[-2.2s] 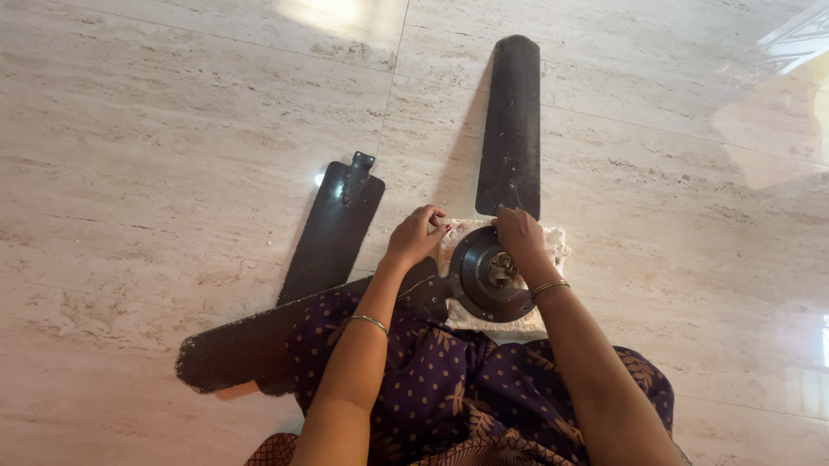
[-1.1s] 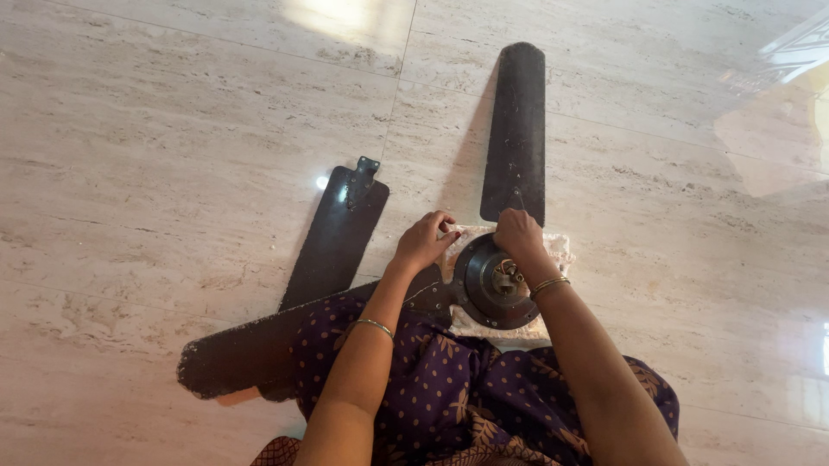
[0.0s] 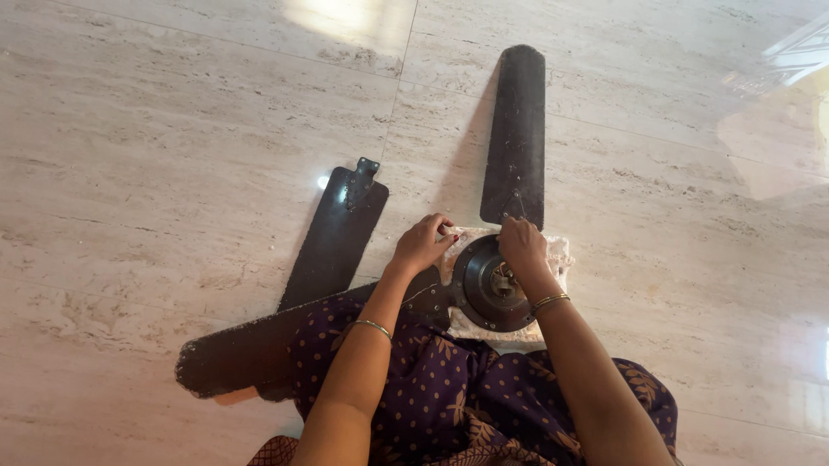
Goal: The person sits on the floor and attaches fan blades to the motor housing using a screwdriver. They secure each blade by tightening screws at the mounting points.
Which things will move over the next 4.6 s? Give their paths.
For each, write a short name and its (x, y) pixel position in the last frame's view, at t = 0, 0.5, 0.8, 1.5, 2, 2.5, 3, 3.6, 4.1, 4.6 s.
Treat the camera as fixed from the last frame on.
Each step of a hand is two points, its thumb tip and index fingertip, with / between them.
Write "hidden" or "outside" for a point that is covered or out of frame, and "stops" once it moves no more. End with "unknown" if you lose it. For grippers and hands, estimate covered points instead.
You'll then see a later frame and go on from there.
green-handled screwdriver: hidden hidden hidden (503, 371) (487, 347) (483, 349) (567, 263) (544, 233) (540, 230) (532, 227)
left hand: (454, 238)/(447, 228) (450, 237)/(444, 228) (449, 235)/(442, 225) (463, 304)/(456, 289) (481, 407)/(472, 399) (468, 360)/(458, 353) (447, 325)/(441, 280) (455, 326)/(446, 281) stops
right hand: (499, 235)/(508, 232) (498, 229)/(508, 234) (543, 248)/(549, 254) (497, 375)/(509, 369) (498, 354)/(507, 349) (493, 357)/(498, 344) (580, 266)/(590, 248) (551, 230)/(559, 216) (543, 226)/(553, 212) (529, 220)/(539, 203)

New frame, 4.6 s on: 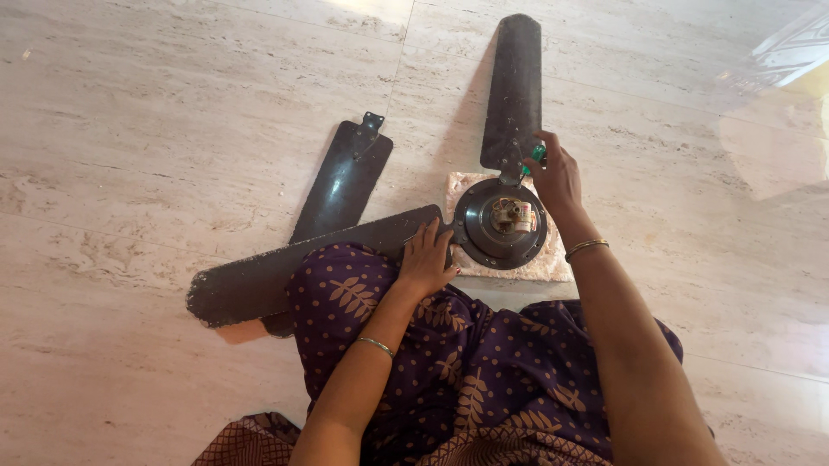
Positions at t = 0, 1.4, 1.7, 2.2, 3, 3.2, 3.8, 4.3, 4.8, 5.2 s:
green-handled screwdriver: (528, 167) (526, 174) (528, 174) (532, 175) (528, 172) (529, 171) (527, 175) (530, 170) (536, 176) (545, 162)
right hand: (526, 160)/(535, 143) (523, 166)/(543, 163) (531, 171)/(541, 166) (530, 173)/(544, 164) (537, 164)/(535, 157) (536, 165)/(531, 161) (523, 167)/(541, 167) (543, 166)/(537, 157) (540, 167)/(555, 174) (532, 174)/(546, 166)

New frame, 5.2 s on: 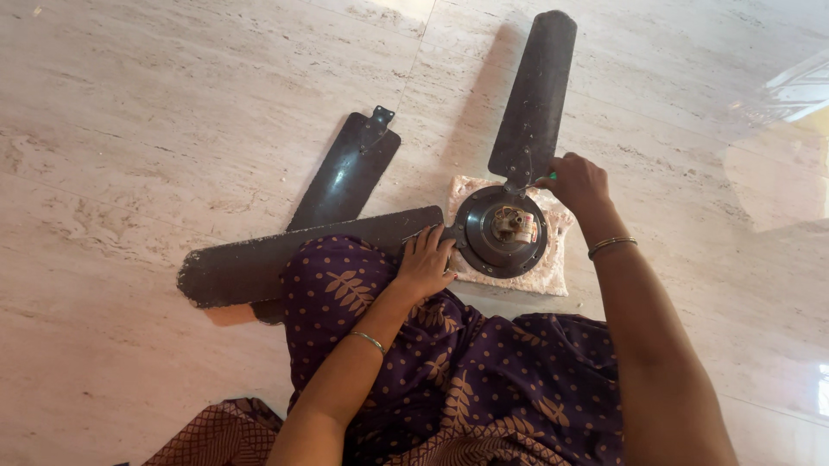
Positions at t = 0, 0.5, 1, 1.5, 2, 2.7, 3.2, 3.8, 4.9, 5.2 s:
green-handled screwdriver: (551, 176) (525, 176) (524, 178) (512, 183) (517, 182) (516, 183) (509, 185) hidden hidden hidden
right hand: (537, 186)/(551, 180) (525, 181)/(527, 173) (524, 179)/(535, 173) (510, 174)/(524, 172) (520, 181)/(533, 178) (528, 179)/(528, 166) (523, 172)/(525, 169) (521, 172)/(525, 173) (510, 183)/(516, 178) (519, 175)/(518, 174)

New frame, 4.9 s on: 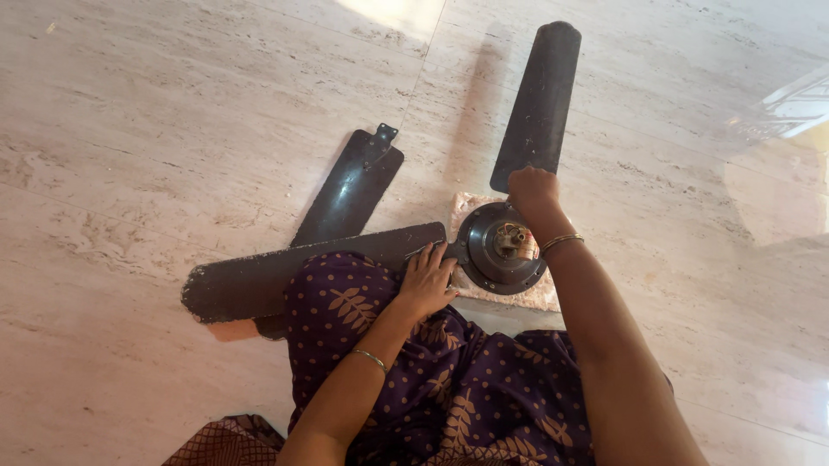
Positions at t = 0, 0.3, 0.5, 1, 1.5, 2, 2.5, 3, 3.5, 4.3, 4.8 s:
green-handled screwdriver: hidden hidden hidden hidden hidden (533, 218) (568, 290) (513, 309) stops
left hand: (456, 293)/(452, 258) (455, 294)/(452, 259) (455, 294)/(452, 259) (453, 294)/(452, 260) (453, 294)/(453, 260) (448, 292)/(455, 258) (439, 288)/(452, 253) (437, 294)/(449, 244) (435, 284)/(446, 234) (431, 272)/(449, 231) (417, 225)/(401, 178)
right hand: (512, 197)/(519, 192) (522, 189)/(520, 188) (520, 193)/(518, 189) (515, 196)/(518, 187) (513, 195)/(518, 187) (530, 221)/(542, 215) (563, 290)/(571, 282) (515, 318)/(512, 308) (507, 320)/(510, 312) (504, 307)/(510, 306) (511, 314)/(511, 304)

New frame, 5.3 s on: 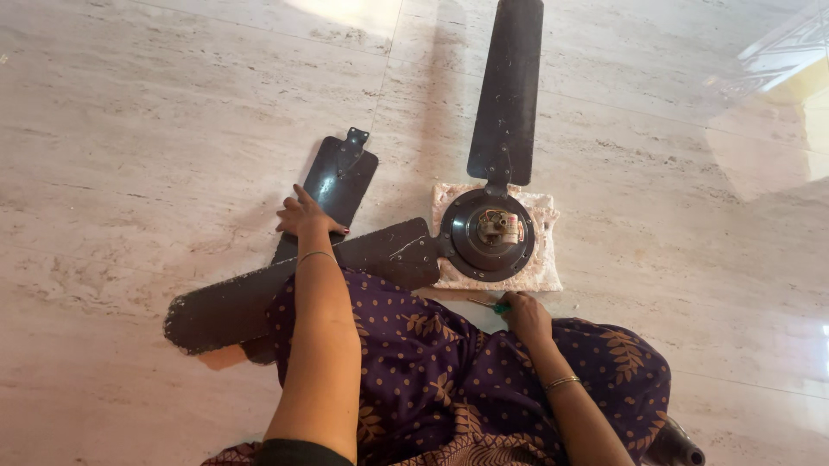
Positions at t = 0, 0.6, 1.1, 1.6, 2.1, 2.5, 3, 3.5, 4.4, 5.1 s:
green-handled screwdriver: (499, 308) (500, 306) (498, 308) (491, 305) (519, 308) stops
dark brown fan blade: (324, 205) (330, 201) (311, 183) (195, 158) (379, 252) (409, 244) (591, 290) (659, 343) (668, 348) (650, 337)
left hand: (348, 231)/(291, 187) (358, 225)/(310, 173) (357, 194)/(335, 129) (317, 179)/(154, 161) (361, 240)/(299, 205) (399, 236)/(370, 205) (539, 276)/(528, 272) (593, 323)/(586, 326) (586, 312)/(594, 329) (574, 311)/(576, 328)
right hand: (505, 313)/(502, 304) (505, 313)/(502, 303) (501, 311)/(499, 305) (491, 308)/(495, 294) (454, 321)/(457, 322) (493, 338)/(494, 335) (539, 354)/(548, 349) (603, 361)/(644, 288) (606, 361)/(635, 303) (661, 432)/(661, 428)

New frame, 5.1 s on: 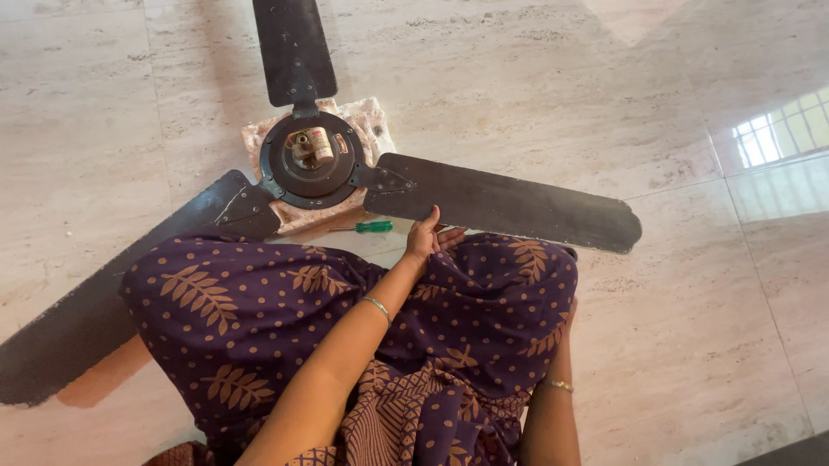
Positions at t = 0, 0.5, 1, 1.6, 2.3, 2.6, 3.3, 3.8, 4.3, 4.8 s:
dark brown fan blade: (499, 205) (492, 205) (489, 210) (481, 205) stops
small metal screw: hidden hidden hidden hidden hidden hidden (373, 126) (382, 132) (346, 159) (349, 162)
left hand: (433, 206)/(446, 221) (437, 206)/(453, 219) (383, 211)/(380, 216) (369, 206)/(374, 207) (372, 207)/(377, 207) (372, 206)/(379, 209) (375, 208)/(381, 209) (376, 209)/(381, 213) (377, 211)/(383, 211) (377, 213)/(377, 208)
right hand: (541, 284)/(542, 281) (588, 264)/(577, 255) (549, 194)/(561, 179) (418, 233)/(447, 167) (416, 233)/(443, 169) (414, 227)/(443, 169) (380, 129)/(374, 127) (380, 133)/(382, 126) (350, 160)/(348, 155) (352, 163)/(355, 161)

